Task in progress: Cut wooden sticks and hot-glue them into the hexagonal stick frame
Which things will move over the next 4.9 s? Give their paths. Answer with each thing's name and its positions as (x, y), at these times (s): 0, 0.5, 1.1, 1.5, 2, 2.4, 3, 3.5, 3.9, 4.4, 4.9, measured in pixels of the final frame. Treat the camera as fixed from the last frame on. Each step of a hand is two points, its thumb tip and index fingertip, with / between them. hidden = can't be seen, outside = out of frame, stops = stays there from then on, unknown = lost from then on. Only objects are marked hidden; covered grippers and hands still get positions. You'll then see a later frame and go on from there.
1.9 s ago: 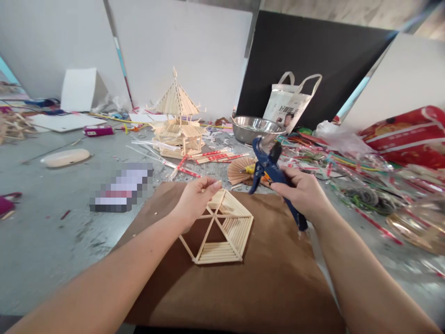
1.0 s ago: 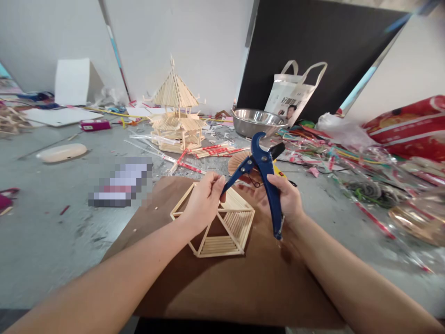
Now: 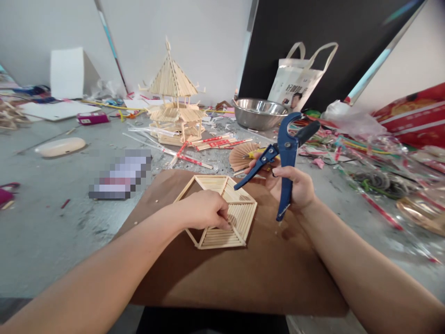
blue pipe cutter: (286, 155) (285, 155) (301, 152) (254, 171) (245, 177) (245, 177) (243, 178) (243, 179) (251, 170) (248, 173) (245, 176)
short wooden stick: (222, 227) (223, 229) (227, 203) (226, 176) (220, 178) (219, 179) (218, 178) (217, 177) (219, 189) (220, 224) (219, 228)
left hand: (228, 228)/(224, 225) (227, 229)/(225, 228) (233, 206)/(230, 211) (228, 178)/(227, 181) (225, 180)/(225, 186) (223, 181)/(225, 187) (222, 182)/(223, 188) (227, 180)/(223, 188) (231, 191)/(227, 197) (222, 224)/(226, 226) (222, 227)/(222, 228)
right hand: (275, 170)/(256, 157) (273, 171)/(255, 160) (273, 169)/(268, 156) (254, 188)/(250, 165) (252, 193)/(245, 173) (253, 192)/(245, 176) (252, 194)/(247, 182) (251, 193)/(248, 184) (252, 184)/(254, 172) (251, 187)/(253, 178) (248, 189)/(252, 181)

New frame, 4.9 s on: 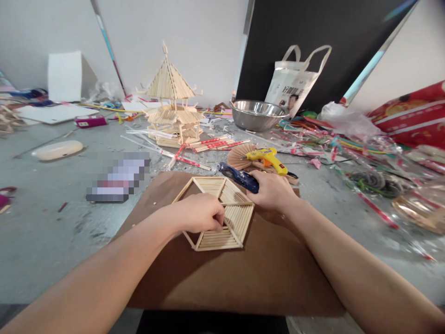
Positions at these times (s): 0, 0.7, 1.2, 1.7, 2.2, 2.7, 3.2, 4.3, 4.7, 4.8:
blue pipe cutter: (241, 177) (239, 180) (273, 160) (303, 163) (301, 168) (307, 175) stops
yellow hot glue gun: (267, 157) (267, 157) (267, 157) (267, 157) (267, 157) (267, 156) (275, 152) (261, 169) stops
short wooden stick: (217, 229) (216, 230) (218, 228) (221, 210) (219, 204) (219, 192) (212, 175) stops
left hand: (220, 228)/(220, 229) (221, 229)/(219, 229) (221, 228)/(220, 227) (224, 212)/(223, 214) (224, 208)/(224, 209) (226, 197)/(223, 195) (214, 170)/(208, 172) (209, 166)/(203, 170) stops
right hand: (245, 190)/(249, 182) (243, 192)/(248, 183) (265, 172)/(273, 162) (290, 164)/(310, 168) (292, 165)/(311, 170) (277, 164)/(277, 155) (266, 173)/(264, 168) (249, 187)/(249, 176) stops

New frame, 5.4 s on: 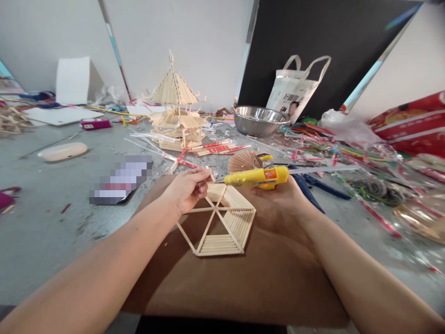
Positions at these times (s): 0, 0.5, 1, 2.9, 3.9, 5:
yellow hot glue gun: (263, 176) (264, 176) (267, 170) (270, 164) (264, 166) (264, 166)
short wooden stick: (215, 181) (216, 180) (220, 181) (221, 219) (219, 232) (218, 233)
left hand: (213, 171)/(207, 176) (214, 172)/(208, 177) (224, 180)/(217, 182) (226, 215)/(227, 214) (221, 233)/(223, 233) (220, 233)/(221, 234)
right hand: (250, 192)/(248, 180) (251, 190)/(251, 179) (253, 183)/(256, 173) (268, 172)/(274, 169) (267, 173)/(274, 175) (267, 174)/(273, 174)

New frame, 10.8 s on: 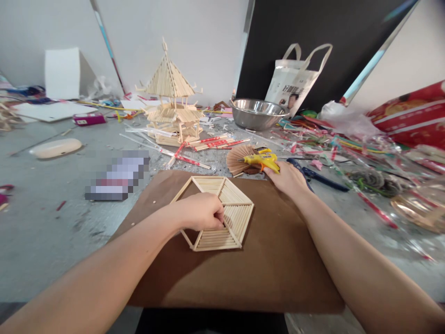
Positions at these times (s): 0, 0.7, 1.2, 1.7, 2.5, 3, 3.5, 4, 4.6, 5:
long wooden stick: hidden hidden hidden hidden hidden (183, 157) (248, 164) (254, 162) (280, 153) (252, 160)
clear and red stick wrapper: hidden hidden hidden hidden (181, 153) (184, 156) (242, 165) (231, 166) (192, 145) (194, 150)
left hand: (220, 227)/(219, 228) (222, 196)/(217, 201) (202, 174)/(201, 177) (197, 173)/(197, 176) (178, 158)/(171, 156) (176, 156)/(174, 158) (222, 171)/(220, 177) (219, 168)/(217, 172) (185, 151)/(184, 158) unknown
right hand: (266, 168)/(272, 168) (267, 168)/(272, 167) (272, 166)/(274, 163) (256, 170)/(252, 166) (247, 179)/(243, 177) (250, 176)/(245, 174) (275, 154)/(266, 157) (284, 149)/(270, 155) (311, 147)/(302, 152) (291, 149)/(284, 153)

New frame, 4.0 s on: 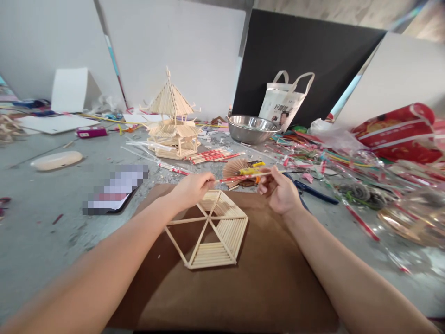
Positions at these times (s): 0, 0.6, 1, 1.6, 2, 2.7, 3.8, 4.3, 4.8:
long wooden stick: (247, 176) (272, 167) (245, 174) (260, 157) (248, 185) (241, 208) (247, 243) (240, 240) (237, 231)
clear and red stick wrapper: (226, 181) (190, 160) (191, 164) (193, 171) (196, 174) (202, 181) stops
left hand: (214, 182)/(213, 186) (183, 165)/(182, 171) unknown
right hand: (273, 165)/(262, 170) (299, 163)/(290, 167) (280, 165)/(274, 168) (279, 165)/(274, 164) (270, 168)/(265, 174) (286, 164)/(267, 180) (244, 219)/(246, 217) (246, 240)/(245, 241) (243, 231)/(245, 232)

